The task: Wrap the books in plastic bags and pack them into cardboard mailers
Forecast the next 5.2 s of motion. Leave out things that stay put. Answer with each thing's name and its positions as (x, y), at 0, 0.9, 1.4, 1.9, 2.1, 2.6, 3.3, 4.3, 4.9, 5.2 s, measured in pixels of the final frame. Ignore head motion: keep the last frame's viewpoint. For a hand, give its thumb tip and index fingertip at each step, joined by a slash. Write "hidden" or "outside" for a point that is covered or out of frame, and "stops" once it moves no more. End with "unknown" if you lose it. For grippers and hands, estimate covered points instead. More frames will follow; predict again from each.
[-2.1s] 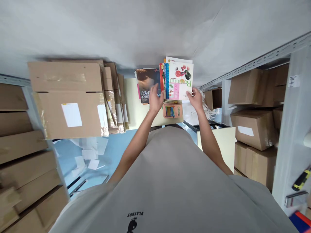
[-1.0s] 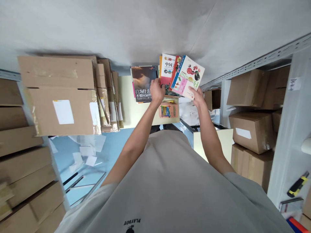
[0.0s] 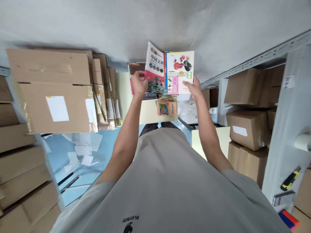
dark-covered paperback book: (138, 70) (138, 70) (138, 70) (127, 72) (122, 73) (111, 75) (107, 96) (55, 123) (24, 132) (85, 145)
white and pink book: (155, 70) (145, 78) (140, 81) (146, 80) (149, 79) (148, 82) hidden (143, 85) stops
right hand: (181, 79)/(184, 74) (175, 81)/(180, 74) (173, 88)/(173, 82) (147, 103)/(147, 92) (149, 100)/(150, 91) (152, 104)/(148, 97) (141, 98)/(141, 89) (91, 121)/(107, 118) (87, 126)/(104, 121) (118, 145)/(128, 140)

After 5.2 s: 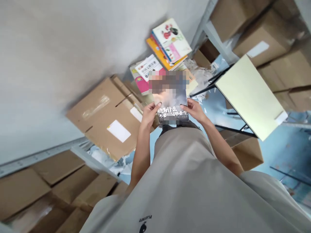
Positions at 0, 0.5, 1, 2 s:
dark-covered paperback book: (170, 98) (252, 73) outside outside
left hand: (162, 102)/(157, 109) (228, 80)/(217, 85) (278, 70)/(264, 71) (283, 65)/(276, 65)
right hand: (180, 106)/(181, 106) (241, 89)/(234, 88) (290, 81)/(280, 84) (302, 76)/(292, 79)

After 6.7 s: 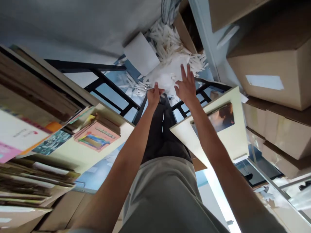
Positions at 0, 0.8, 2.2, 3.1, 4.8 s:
translucent white wrapping bag: (168, 74) (168, 74) hidden outside (279, 178)
left hand: (157, 81)/(163, 91) (160, 76)/(163, 79) unknown
right hand: (174, 85)/(174, 84) (168, 83)/(170, 74) (162, 80)/(160, 75) unknown

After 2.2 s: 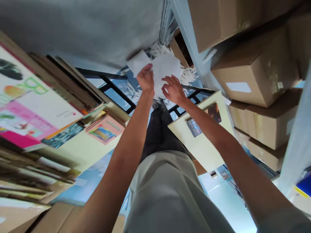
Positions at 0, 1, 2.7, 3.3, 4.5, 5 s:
dark-covered paperback book: (204, 120) (204, 120) (204, 120) (204, 120) (204, 120) (212, 117)
translucent white wrapping bag: hidden (151, 35) (256, 159) (200, 134) (198, 131) (203, 129)
right hand: (162, 86)/(160, 82) (200, 76)/(187, 44) outside (226, 154)/(226, 154) (199, 130)/(196, 130) (197, 128)/(199, 128)

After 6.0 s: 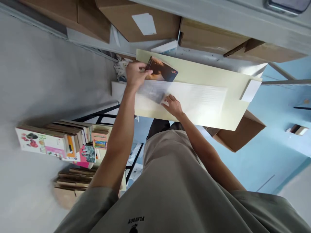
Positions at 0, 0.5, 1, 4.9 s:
dark-covered paperback book: (158, 80) (238, 80) (205, 104) (183, 102)
translucent white wrapping bag: (170, 100) (187, 97) (189, 106) (183, 103)
left hand: (155, 69)/(147, 69) (224, 89)/(209, 80) (202, 95)/(197, 98) (177, 112)/(175, 117)
right hand: (163, 104)/(164, 102) (195, 101)/(196, 94) (218, 104)/(210, 106) (183, 88)/(185, 81)

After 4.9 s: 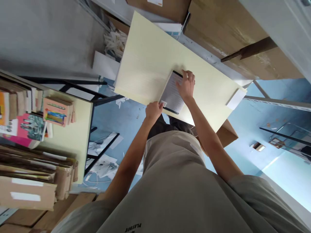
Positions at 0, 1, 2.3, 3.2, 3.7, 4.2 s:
dark-covered paperback book: (173, 93) (184, 91) (201, 102) stops
translucent white wrapping bag: (173, 93) (184, 91) (201, 102) stops
yellow and black utility knife: hidden hidden hidden outside (208, 71) (204, 102)
right hand: (177, 79)/(180, 71) (191, 93)/(194, 86) (245, 87)/(254, 70) outside (202, 83)/(205, 70) (198, 108)/(203, 100)

